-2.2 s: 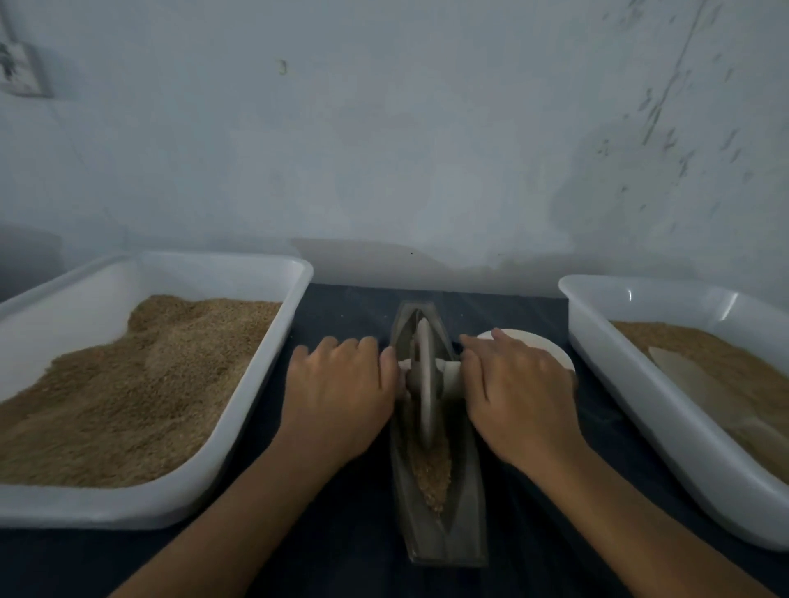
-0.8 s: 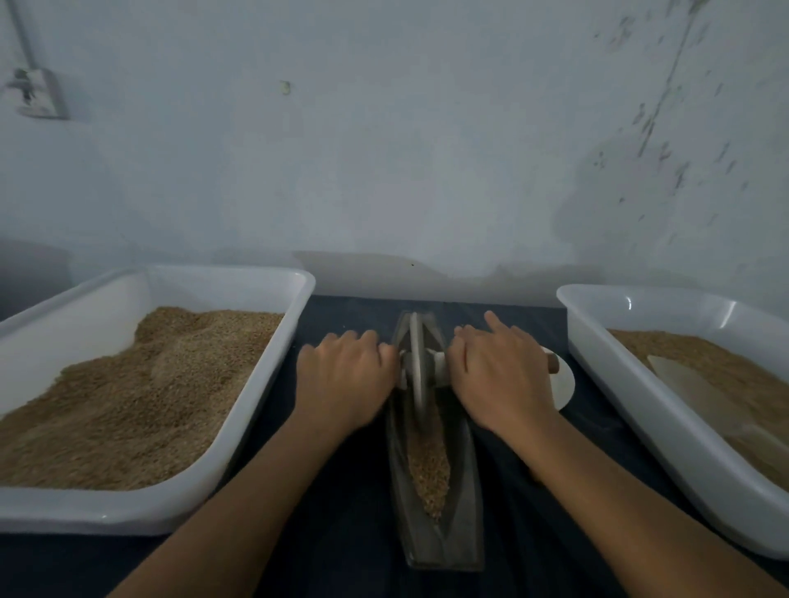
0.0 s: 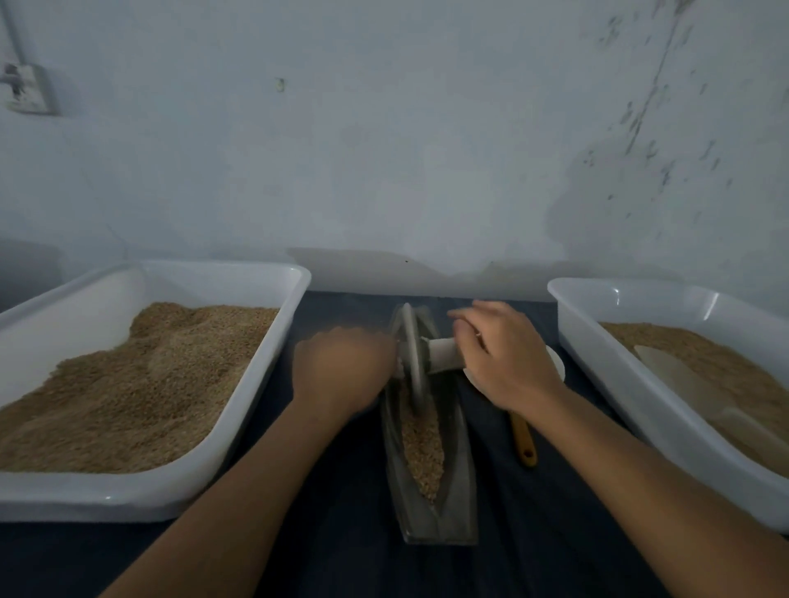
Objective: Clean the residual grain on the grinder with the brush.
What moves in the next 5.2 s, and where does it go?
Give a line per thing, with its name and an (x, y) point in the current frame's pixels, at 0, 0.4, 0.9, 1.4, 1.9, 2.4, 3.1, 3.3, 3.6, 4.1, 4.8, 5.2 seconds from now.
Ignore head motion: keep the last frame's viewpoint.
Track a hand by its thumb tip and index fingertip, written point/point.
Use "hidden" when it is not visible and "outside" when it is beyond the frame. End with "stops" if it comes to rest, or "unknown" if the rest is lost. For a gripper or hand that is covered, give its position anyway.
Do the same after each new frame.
metal grinding wheel with wrapped wooden handle: (413, 356) (412, 349) (393, 330) (377, 316) (377, 318) (376, 317) (380, 320) stops
orange-handled brush: (518, 417) (518, 417) (505, 394) (471, 295) (429, 331) (433, 321) (437, 343) (446, 337) (470, 356) (446, 378) (455, 401) (457, 379)
left hand: (369, 338)/(362, 353) (371, 326)/(354, 372) (353, 314)/(348, 361) (339, 311)/(350, 352) (336, 312)/(348, 351) (335, 318)/(341, 350) (342, 314)/(352, 355) (343, 315)/(351, 357) (346, 313)/(353, 355) stops
right hand: (461, 322)/(446, 330) (533, 413)/(519, 397) (527, 435)/(503, 410) (498, 290)/(499, 286) (444, 313)/(448, 324) (453, 303)/(454, 312) (456, 313)/(458, 332) (476, 294)/(481, 320) (497, 270)/(510, 304) (463, 301)/(480, 343) (469, 313)/(482, 358) (477, 306)/(484, 345)

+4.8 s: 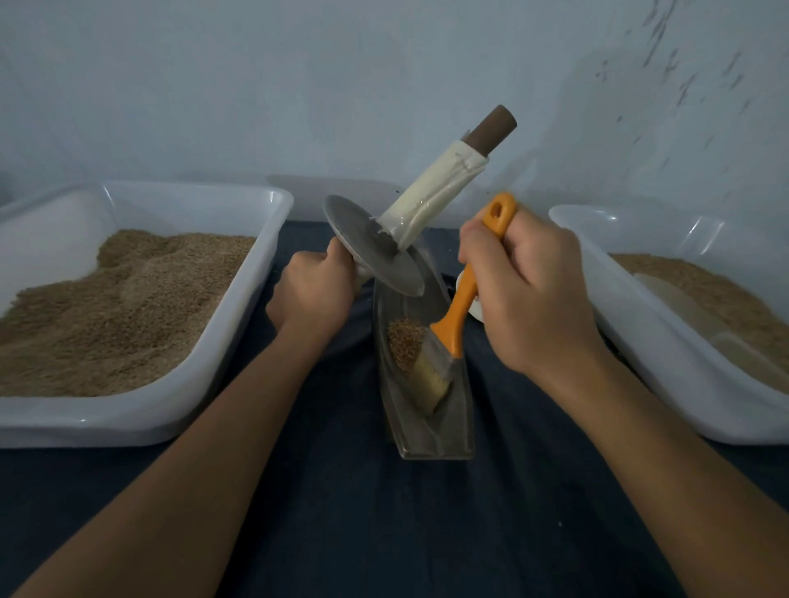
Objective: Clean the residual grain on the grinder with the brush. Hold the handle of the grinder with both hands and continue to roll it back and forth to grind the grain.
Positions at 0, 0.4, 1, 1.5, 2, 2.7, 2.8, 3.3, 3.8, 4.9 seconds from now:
metal grinding wheel with wrapped wooden handle: (375, 244) (375, 244) (374, 247) (370, 244) (400, 275) (417, 296) (415, 289) (412, 303) (400, 269) (422, 306)
orange-handled brush: (459, 311) (459, 289) (450, 305) (504, 245) (511, 307) (498, 317) stops
left hand: (337, 237)/(343, 284) (335, 231)/(341, 284) (335, 232)/(334, 285) (328, 232)/(330, 282) (351, 251)/(343, 302) (359, 259)/(342, 293) (355, 251)/(340, 283) (353, 261)/(350, 286) (357, 247)/(351, 267) (375, 286)/(361, 301)
right hand: (472, 224)/(484, 274) (481, 216)/(486, 261) (474, 243)/(471, 282) (554, 194)/(539, 222) (513, 312)/(496, 292) (452, 254)/(472, 293) (456, 246)/(477, 286) (463, 271)/(480, 310) (446, 228)/(466, 266) (472, 274)/(482, 313)

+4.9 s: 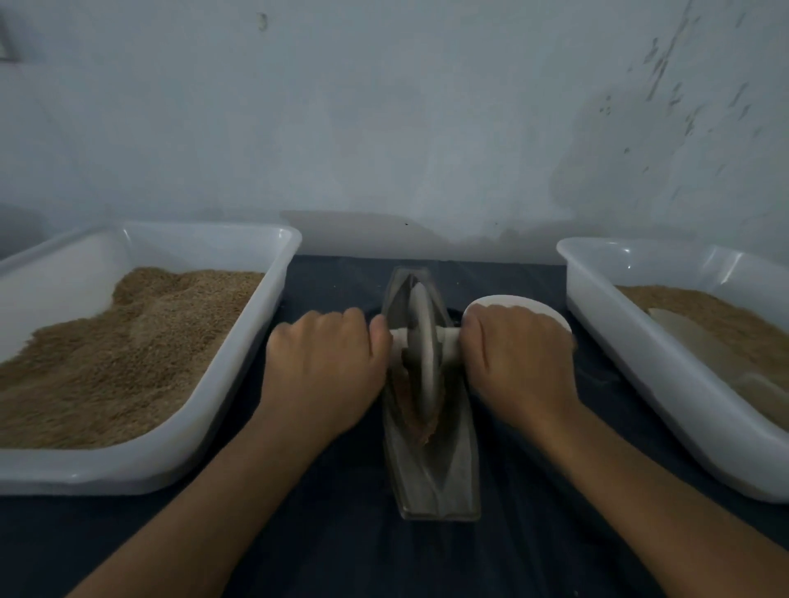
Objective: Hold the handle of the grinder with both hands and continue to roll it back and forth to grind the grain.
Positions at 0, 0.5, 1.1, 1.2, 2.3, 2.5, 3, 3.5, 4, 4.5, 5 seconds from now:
metal grinding wheel with wrapped wooden handle: (425, 346) (423, 308) (419, 347) (417, 329) (408, 301) (416, 323) (425, 322) (422, 344) (423, 315) (424, 351) (406, 300)
left hand: (377, 327)/(364, 340) (371, 270)/(355, 298) (360, 322)/(355, 344) (355, 302)/(350, 322) (368, 277)/(352, 302) (360, 307)/(355, 317) (360, 289)/(355, 311) (368, 326)/(360, 336) (365, 288)/(360, 310) (361, 340)/(351, 350) (357, 274)/(353, 292)
right hand: (477, 314)/(488, 353) (466, 278)/(477, 304) (474, 313)/(491, 353) (466, 293)/(487, 336) (443, 260)/(469, 296) (459, 286)/(480, 325) (468, 292)/(484, 326) (474, 312)/(485, 351) (465, 288)/(477, 309) (477, 315)/(486, 354) (452, 258)/(469, 294)

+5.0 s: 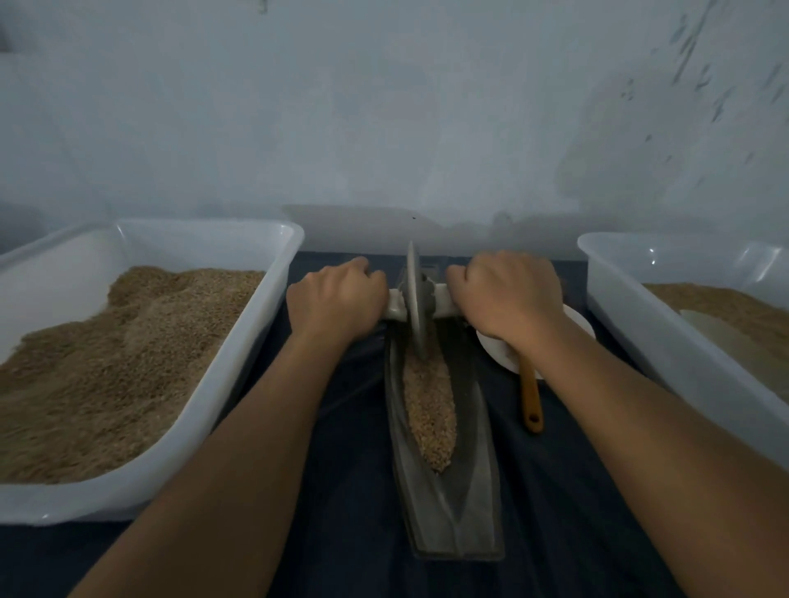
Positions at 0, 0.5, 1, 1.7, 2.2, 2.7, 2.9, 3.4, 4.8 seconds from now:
metal grinding wheel with wrapped wooden handle: (415, 302) (440, 367) (434, 324) (433, 300) (434, 343) (439, 360) (435, 363) (431, 339) (428, 298)
left hand: (363, 275)/(359, 294) (372, 334)/(370, 347) (372, 284)/(369, 309) (391, 261)/(373, 279) (381, 308)/(376, 283) (385, 325)/(377, 298) (384, 328)/(380, 303) (377, 309)/(374, 333) (383, 268)/(374, 295)
right hand: (466, 257)/(485, 297) (503, 343)/(486, 343) (485, 291)/(489, 333) (479, 289)/(490, 301) (478, 313)/(468, 330) (493, 334)/(480, 317) (487, 336)/(476, 324) (478, 305)/(474, 346) (469, 266)/(478, 303)

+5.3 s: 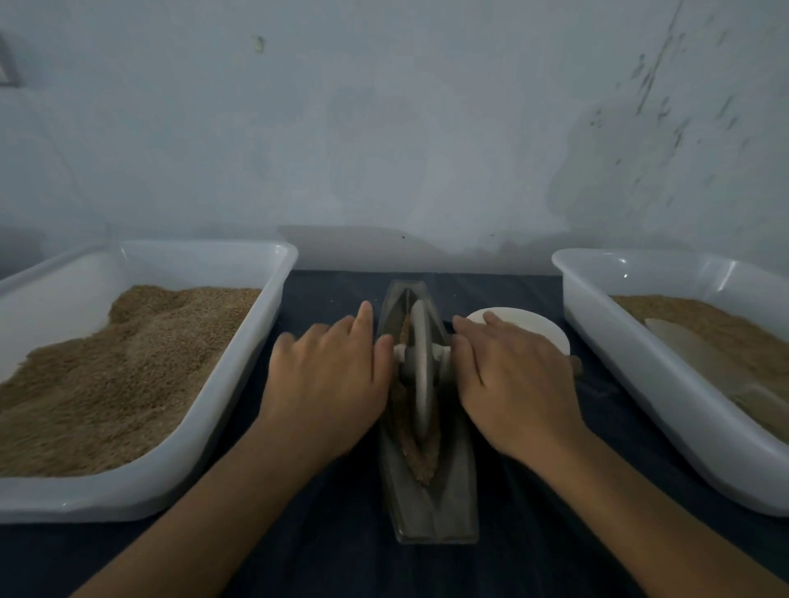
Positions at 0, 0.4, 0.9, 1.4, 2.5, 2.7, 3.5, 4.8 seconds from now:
metal grinding wheel with wrapped wooden handle: (422, 364) (413, 324) (417, 337) (425, 375) (415, 338) (420, 311) (422, 312) (424, 364)
left hand: (386, 334)/(368, 304) (378, 301)/(363, 318) (383, 306)/(372, 317) (384, 348)/(369, 319) (377, 305)/(369, 271) (386, 275)/(370, 233) (394, 275)/(376, 221) (384, 330)/(380, 287)
right hand: (461, 334)/(452, 332) (450, 291)/(460, 333) (454, 306)/(454, 337) (468, 344)/(460, 329) (453, 305)/(450, 342) (460, 291)/(456, 311) (460, 289)/(449, 296) (454, 336)/(444, 299)

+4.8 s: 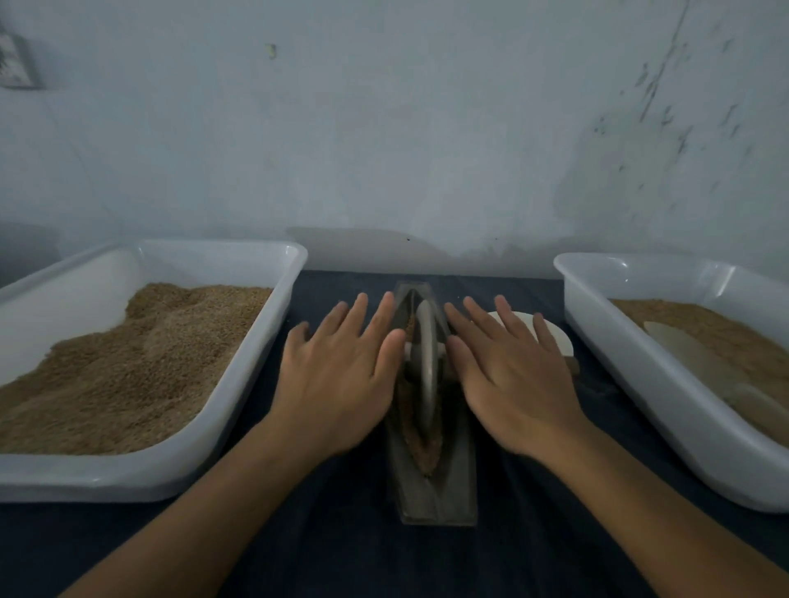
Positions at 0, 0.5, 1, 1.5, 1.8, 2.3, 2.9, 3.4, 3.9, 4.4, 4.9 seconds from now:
metal grinding wheel with wrapped wooden handle: (428, 360) (419, 348) (420, 307) (418, 375) (426, 315) (419, 369) (421, 350) (422, 313) (428, 367) (422, 329) (420, 317)
left hand: (391, 326)/(387, 287) (383, 323)/(368, 294) (387, 274)/(366, 241) (381, 377)/(362, 319) (394, 277)/(381, 257) (384, 354)/(366, 308) (386, 325)/(369, 296) (384, 283)/(370, 277) (390, 345)/(372, 305) (388, 299)/(370, 307) (382, 286)/(370, 301)
right hand: (457, 334)/(448, 299) (448, 316)/(441, 295) (452, 279)/(450, 304) (456, 352)/(453, 316) (456, 290)/(453, 293) (453, 345)/(457, 315) (453, 324)/(461, 299) (451, 281)/(456, 302) (460, 350)/(460, 317) (452, 300)/(454, 301) (454, 282)/(452, 306)

